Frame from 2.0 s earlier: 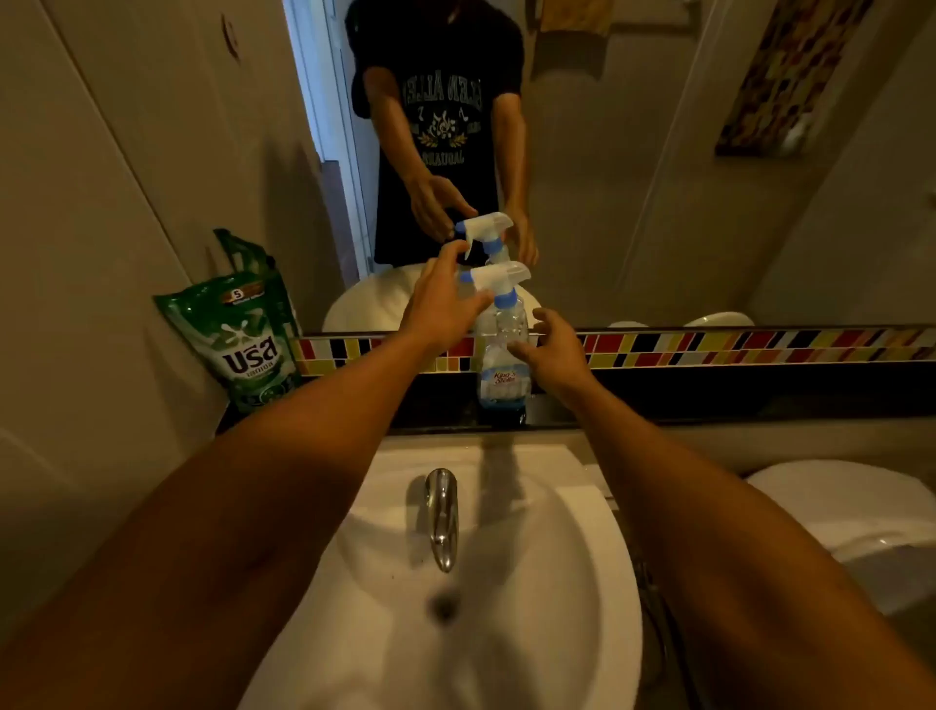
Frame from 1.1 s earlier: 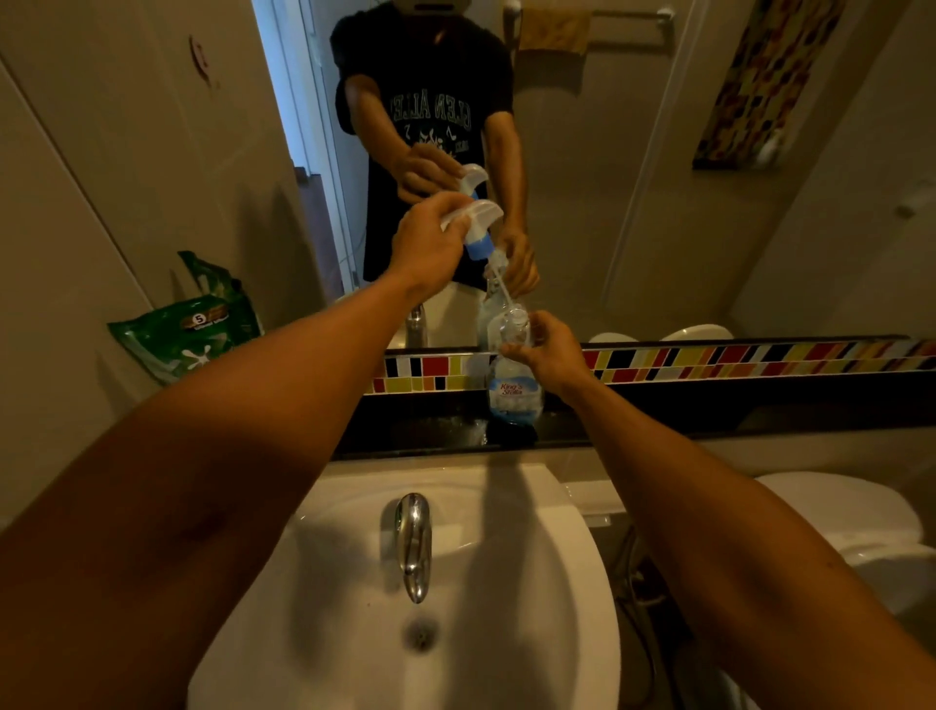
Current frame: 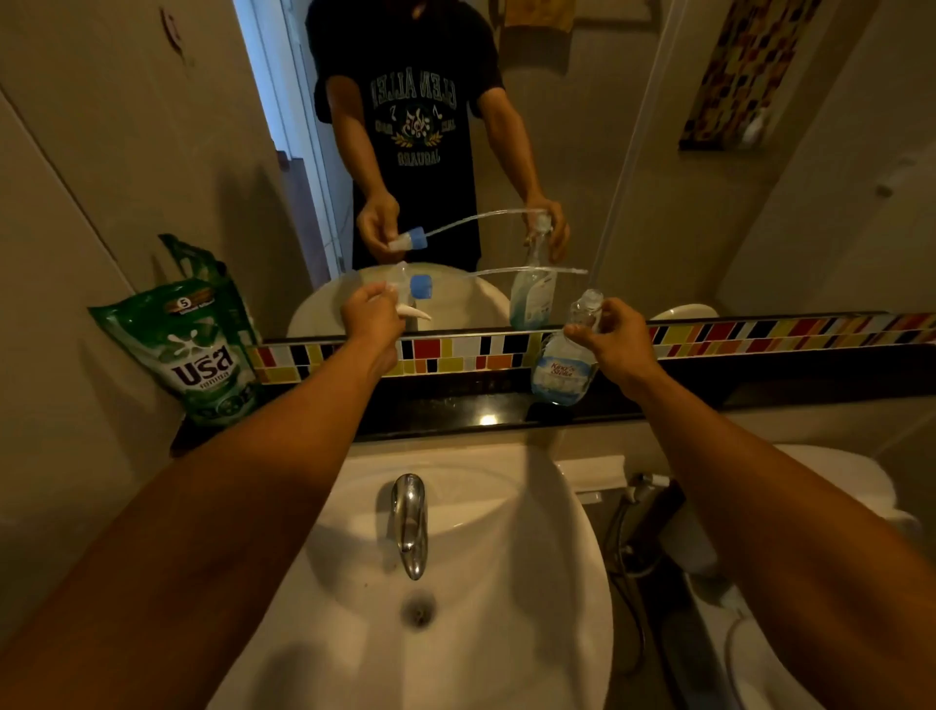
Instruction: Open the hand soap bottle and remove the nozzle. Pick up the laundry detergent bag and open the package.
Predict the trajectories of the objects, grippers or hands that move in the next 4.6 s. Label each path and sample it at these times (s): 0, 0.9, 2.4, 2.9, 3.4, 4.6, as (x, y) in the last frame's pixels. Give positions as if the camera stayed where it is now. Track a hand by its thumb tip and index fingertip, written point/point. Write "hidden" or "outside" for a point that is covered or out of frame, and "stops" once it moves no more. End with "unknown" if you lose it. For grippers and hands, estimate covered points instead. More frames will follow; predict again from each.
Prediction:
clear bottle with blue liquid: (569, 356) (487, 356) stops
white and blue spray nozzle: (407, 288) (419, 384) (417, 387) (417, 387) (417, 387) hidden
green laundry detergent pouch: (187, 353) (187, 353) (187, 353) (195, 356) (236, 347) (428, 326)
left hand: (394, 292)/(396, 281) (411, 398)/(410, 387) (159, 392)/(138, 372) (147, 375)/(149, 366) (181, 344)/(192, 348) (389, 289)/(400, 288)
right hand: (569, 330)/(582, 313) (488, 337)/(492, 310) (279, 361)/(276, 329) (238, 344)/(229, 338) (283, 341)/(277, 343) (415, 369)/(471, 317)

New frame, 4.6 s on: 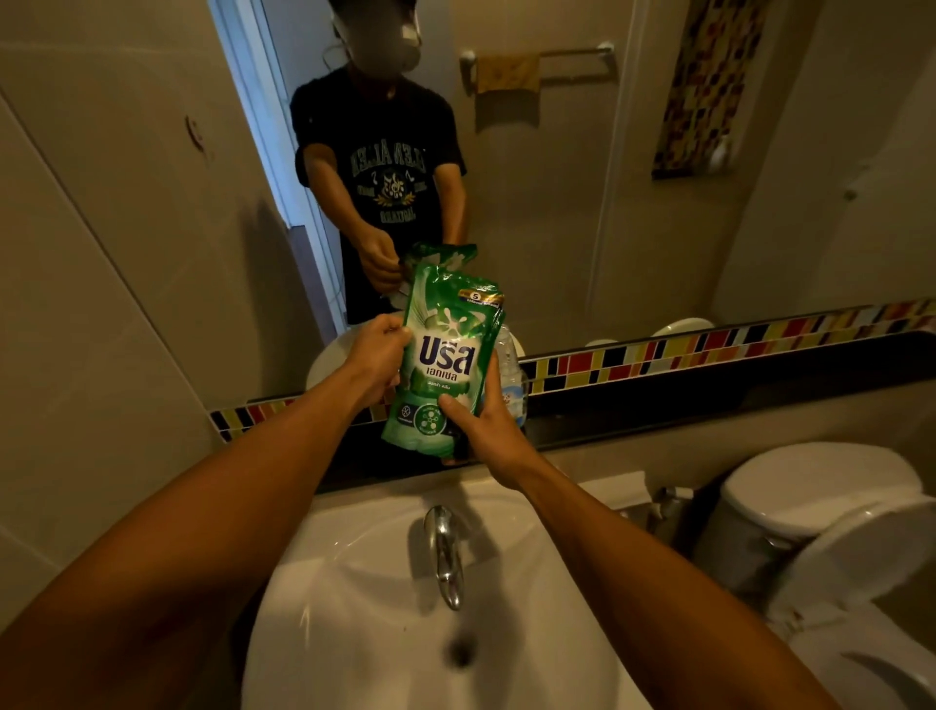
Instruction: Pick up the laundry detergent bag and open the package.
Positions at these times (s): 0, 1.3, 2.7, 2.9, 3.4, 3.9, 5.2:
green laundry detergent pouch: (445, 360) (436, 351) (433, 347) (433, 347) (430, 344) (428, 341) (425, 336)
left hand: (407, 331)/(416, 329) (408, 308)/(415, 288) (409, 299)/(417, 280) (409, 298)/(417, 279) (407, 295)/(416, 276) (406, 290)/(412, 272) (404, 281)/(411, 265)
right hand: (437, 400)/(483, 349) (430, 380)/(485, 343) (425, 373)/(474, 341) (424, 371)/(474, 341) (424, 368)/(474, 339) (421, 363)/(469, 332) (418, 357)/(467, 328)

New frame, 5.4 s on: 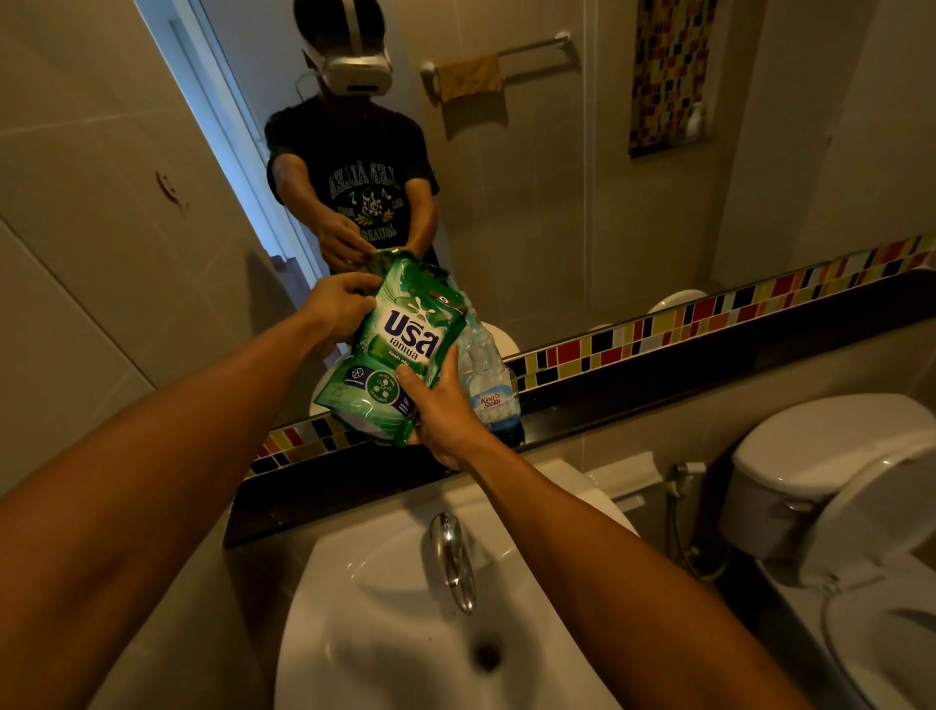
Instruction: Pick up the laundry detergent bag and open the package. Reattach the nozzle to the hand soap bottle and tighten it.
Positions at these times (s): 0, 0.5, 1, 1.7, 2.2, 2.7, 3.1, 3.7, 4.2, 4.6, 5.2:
green laundry detergent pouch: (399, 348) (401, 348) (400, 347) (400, 347) (418, 367) (428, 381) (380, 394) (223, 444) (214, 448) stops
left hand: (371, 300)/(379, 283) (371, 300)/(380, 282) (372, 297)/(379, 279) (374, 298)/(380, 280) (384, 333)/(386, 316) (398, 375)/(401, 366) (353, 391)/(358, 384) (199, 464)/(197, 458) (200, 474)/(188, 482) (326, 477)/(309, 467) (424, 441)/(408, 424)
right hand: (393, 371)/(441, 336) (394, 369)/(441, 335) (394, 368)/(439, 332) (393, 369)/(437, 331) (409, 395)/(459, 356) (440, 404)/(477, 351) (428, 375)/(423, 381) (276, 418)/(266, 418) (268, 437)/(268, 417) (379, 442)/(381, 427) (500, 399)/(510, 380)

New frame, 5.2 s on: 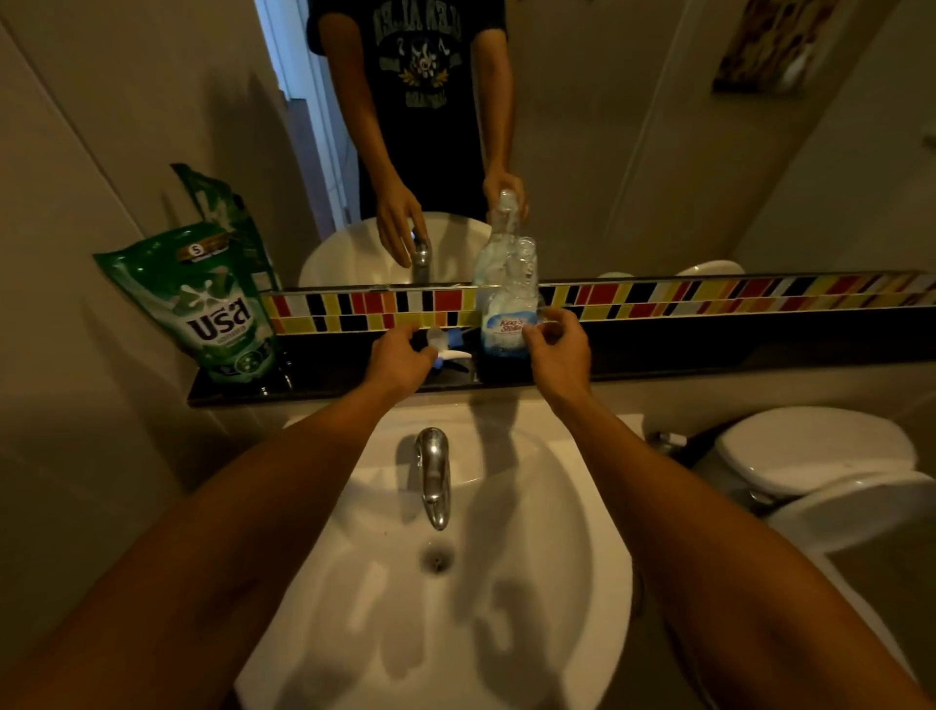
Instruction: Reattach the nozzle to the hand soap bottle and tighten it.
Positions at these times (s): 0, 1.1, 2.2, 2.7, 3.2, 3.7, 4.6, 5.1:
clear bottle with blue liquid: (510, 306) (519, 308) (543, 389) (520, 395) (490, 380) (494, 380) (479, 378) (482, 376)
white and blue spray nozzle: (445, 345) (435, 322) (312, 132) (343, 171) (425, 233) (449, 253) (434, 244) (438, 239)
left hand: (432, 350)/(417, 327) (442, 332)/(430, 320) (322, 143)/(302, 107) (351, 188)/(339, 142) (427, 256)/(429, 204) (448, 276)/(454, 223) (459, 267)/(441, 216) (465, 263)/(446, 212)
right hand: (529, 328)/(544, 310) (516, 287)/(523, 264) (518, 364)/(526, 328) (486, 366)/(497, 329) (452, 345)/(463, 312) (454, 342)/(463, 311) (437, 334)/(449, 307) (439, 329)/(453, 302)

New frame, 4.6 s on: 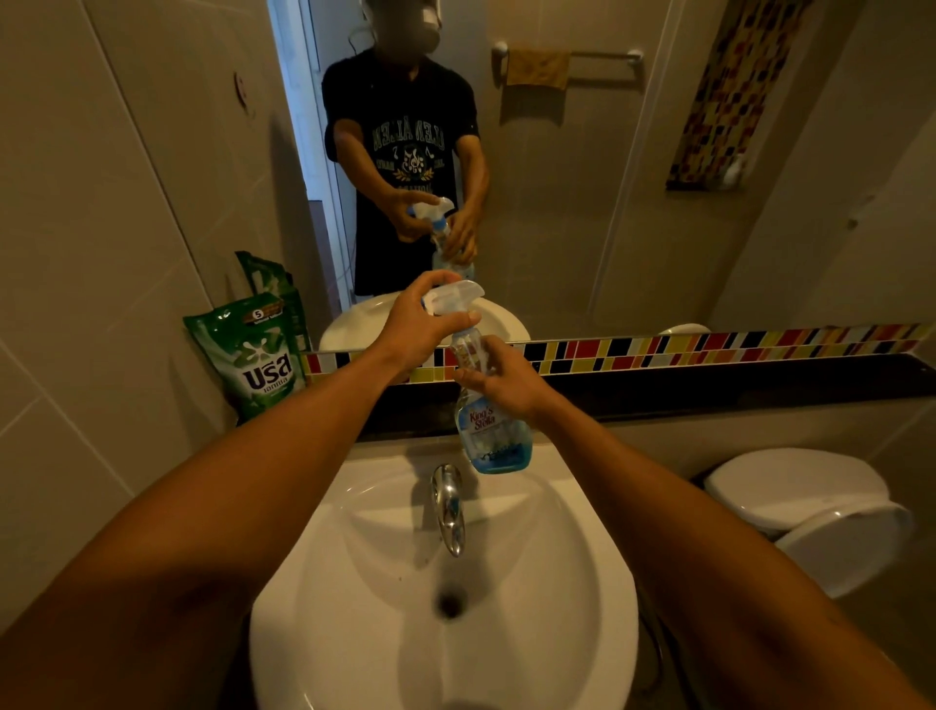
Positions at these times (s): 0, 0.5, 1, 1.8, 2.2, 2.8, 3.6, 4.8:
clear bottle with blue liquid: (488, 411) (491, 410) (492, 412) (487, 408) (487, 406) (488, 409) (485, 410) (508, 373)
white and blue spray nozzle: (455, 300) (458, 297) (459, 300) (459, 296) (456, 295) (457, 299) (455, 294) (516, 302)
left hand: (474, 316)/(459, 281) (478, 313)/(463, 278) (477, 318)/(462, 282) (468, 319)/(461, 278) (472, 314)/(458, 276) (473, 318)/(457, 281) (470, 318)/(459, 279) (497, 391)/(484, 361)
right hand: (455, 370)/(463, 351) (457, 367)/(467, 347) (457, 370)/(467, 349) (457, 364)/(466, 346) (456, 363)/(464, 345) (456, 367)/(463, 349) (456, 363)/(460, 348) (504, 348)/(505, 326)

